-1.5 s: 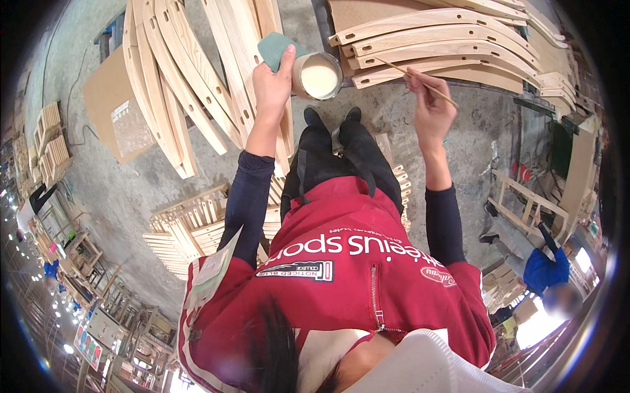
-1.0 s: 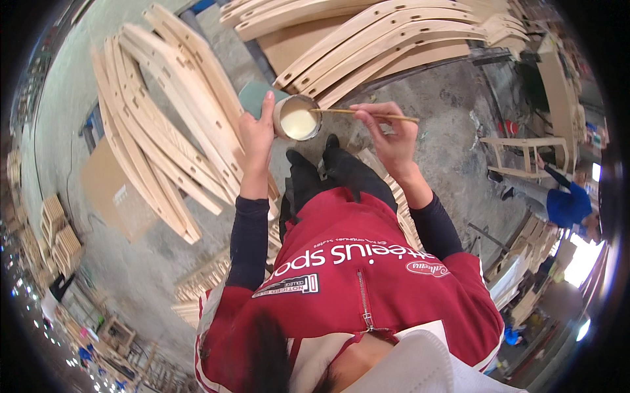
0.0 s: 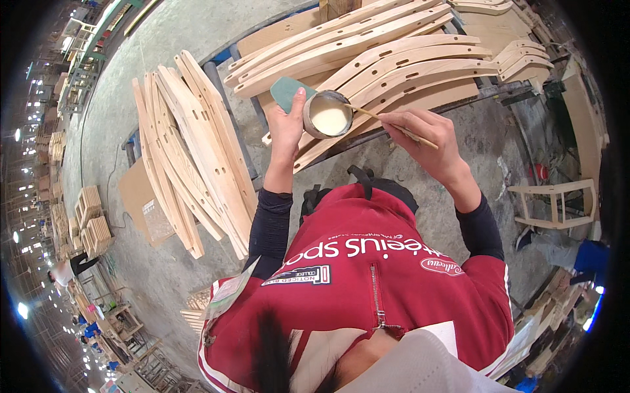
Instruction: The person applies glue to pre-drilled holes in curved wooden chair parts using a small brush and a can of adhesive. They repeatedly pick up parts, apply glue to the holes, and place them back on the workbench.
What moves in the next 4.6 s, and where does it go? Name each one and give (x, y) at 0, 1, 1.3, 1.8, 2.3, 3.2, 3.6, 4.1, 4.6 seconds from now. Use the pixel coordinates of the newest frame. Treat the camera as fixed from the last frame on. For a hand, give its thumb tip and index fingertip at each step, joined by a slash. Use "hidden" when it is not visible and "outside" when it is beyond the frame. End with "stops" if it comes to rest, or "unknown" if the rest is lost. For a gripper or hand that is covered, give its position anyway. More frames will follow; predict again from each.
glue can with green handle: (328, 115) (404, 84) (401, 76) (387, 76) (345, 60) outside outside outside outside
thin wooden glue brush: (391, 125) (484, 98) (477, 104) (457, 101) (446, 92) (472, 33) (476, 40) (472, 38) (468, 36)
left hand: (303, 89)/(307, 94) (383, 65)/(394, 68) (382, 62)/(395, 64) (364, 58)/(366, 60) (322, 53)/(329, 52) (299, 1)/(297, 3) outside outside outside
right hand: (389, 127)/(387, 118) (490, 100)/(482, 93) (486, 109)/(478, 103) (458, 99)/(450, 98) (445, 91)/(440, 88) (487, 40)/(481, 39) (488, 44)/(483, 43) (490, 42)/(480, 39) (487, 41)/(477, 38)

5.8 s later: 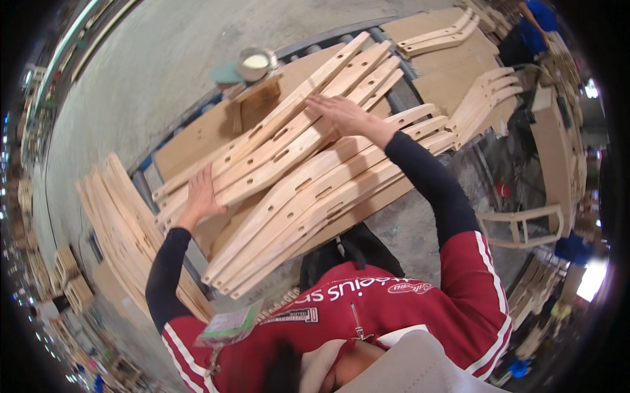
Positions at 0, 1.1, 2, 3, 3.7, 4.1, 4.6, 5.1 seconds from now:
thin wooden glue brush: hidden (343, 68) (469, 44) (506, 77) (470, 100) (461, 88) hidden hidden
bunch of curved wooden chair parts: (276, 140) (285, 127) (455, 65) (451, 53) stops
left hand: (222, 207)/(209, 163) (204, 198)/(189, 149) (434, 89)/(434, 50) (461, 132)/(452, 117) (386, 261)/(369, 257) (345, 260)/(326, 253) (195, 269)/(180, 267) (166, 265)/(156, 264)
right hand: (334, 128)/(308, 100) (353, 107)/(338, 87) (477, 67)/(470, 53) (494, 78)/(498, 62) (450, 110)/(456, 78) (436, 95)/(446, 64) (435, 124)/(460, 95) (412, 134)/(441, 100)

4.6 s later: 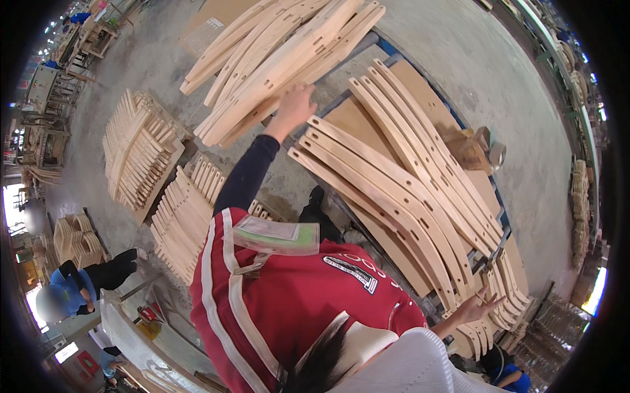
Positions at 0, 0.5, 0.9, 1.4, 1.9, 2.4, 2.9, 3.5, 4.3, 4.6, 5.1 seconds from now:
thin wooden glue brush: hidden hidden hidden hidden hidden hidden hidden (315, 36) (456, 120) (496, 161) (480, 205)
curved wooden chair part: (256, 41) (256, 41) (256, 41) (256, 41) (244, 34) (256, 17) outside (298, 58) (370, 13) (462, 152) (454, 193)
left hand: (315, 104)/(311, 87) (292, 67)/(291, 56) (295, 63)/(288, 53) (238, 79)/(221, 82) (220, 89)/(209, 84) (212, 81)/(202, 72) (178, 79)/(165, 78) (253, 191)/(247, 188) (291, 134)/(254, 89) (383, 58)/(435, 47) (424, 167)/(436, 154)
right hand: (489, 286)/(506, 295) (493, 272)/(514, 281) (488, 268)/(511, 277) (491, 263)/(516, 266) (497, 239)/(521, 236) (494, 243)/(517, 244) (474, 212)/(502, 213) (269, 22)/(314, 30) (352, 62)/(377, 23) (472, 185)/(486, 152) (467, 220)/(471, 212)

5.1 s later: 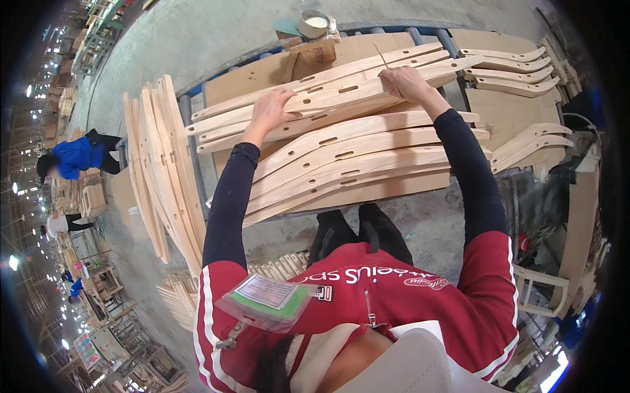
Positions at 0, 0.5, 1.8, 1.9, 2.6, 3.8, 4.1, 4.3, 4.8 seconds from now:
glue can with green handle: (313, 25) (313, 25) (388, 74) (390, 75) (396, 73) (368, 109) (366, 111) (359, 114) (331, 120)
thin wooden glue brush: (384, 61) (419, 58) (452, 84) (449, 84) (437, 78) (467, 52) (463, 49) (457, 44) (460, 45)
curved wooden chair part: (345, 92) (351, 98) (355, 106) stops
left hand: (300, 115)/(294, 96) (320, 114)/(311, 99) (362, 55)/(365, 62) (365, 56)/(369, 64) (371, 54)/(376, 61) (337, 95)/(341, 97) (334, 97)/(338, 99) (327, 101)/(330, 102) (299, 114)/(301, 113)
right hand: (393, 85)/(385, 76) (409, 84)/(407, 68) (450, 82)/(447, 79) (444, 83)/(441, 81) (445, 75)/(439, 76) (464, 47)/(466, 52) (458, 46)/(462, 51) (449, 43)/(455, 47) (452, 43)/(454, 44)

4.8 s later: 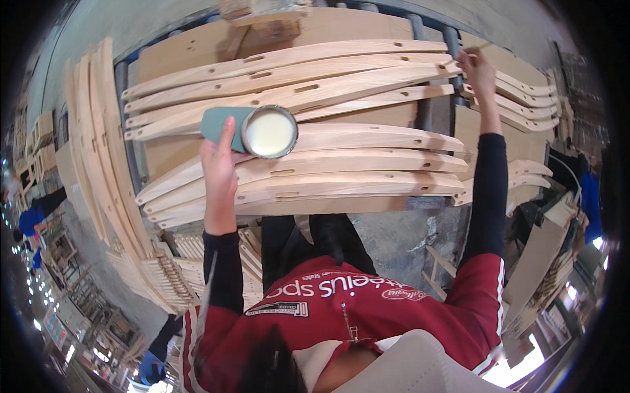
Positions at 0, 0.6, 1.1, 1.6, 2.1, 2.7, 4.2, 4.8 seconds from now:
glue can with green handle: (269, 132) (250, 98) (224, 102) (223, 107) (204, 128) (195, 133) (182, 121) (177, 139)
thin wooden glue brush: (469, 55) (324, 110) (283, 105) (336, 63) (353, 67) (336, 63) (232, 115) (312, 83)
left hand: (229, 120)/(234, 114) (208, 82)/(222, 81) (184, 82)/(204, 84) (190, 89)/(203, 88) (172, 111)/(184, 111) (163, 118)/(175, 116) (149, 105)/(170, 104) (148, 128)/(160, 123)
right hand: (459, 50)/(461, 51) (312, 113)/(316, 106) (289, 98)/(292, 96) (338, 56)/(339, 57) (340, 62)/(354, 67) (323, 64)/(335, 65) (232, 107)/(238, 105) (302, 79)/(313, 81)

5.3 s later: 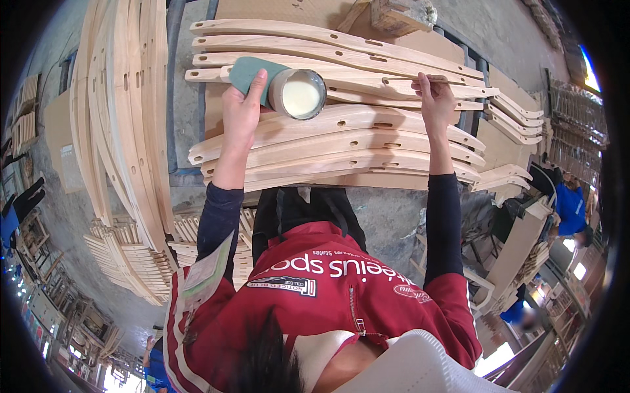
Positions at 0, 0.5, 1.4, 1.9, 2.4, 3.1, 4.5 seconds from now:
glue can with green handle: (297, 93) (289, 96) (283, 99) (297, 133) (225, 114) (171, 95) (160, 108)
thin wooden glue brush: (423, 81) (415, 73) (421, 92) (375, 140) (285, 103) (207, 81) (283, 54)
left hand: (262, 72)/(267, 72) (255, 74)/(257, 73) (241, 84)/(246, 81) (244, 114)/(259, 110) (180, 98)/(199, 98) (141, 86)/(156, 86) (132, 102)/(144, 100)
right hand: (423, 75)/(422, 78) (406, 69)/(413, 73) (425, 90)/(421, 87) (369, 137)/(366, 133) (293, 91)/(301, 99) (206, 73)/(213, 74) (276, 47)/(288, 50)

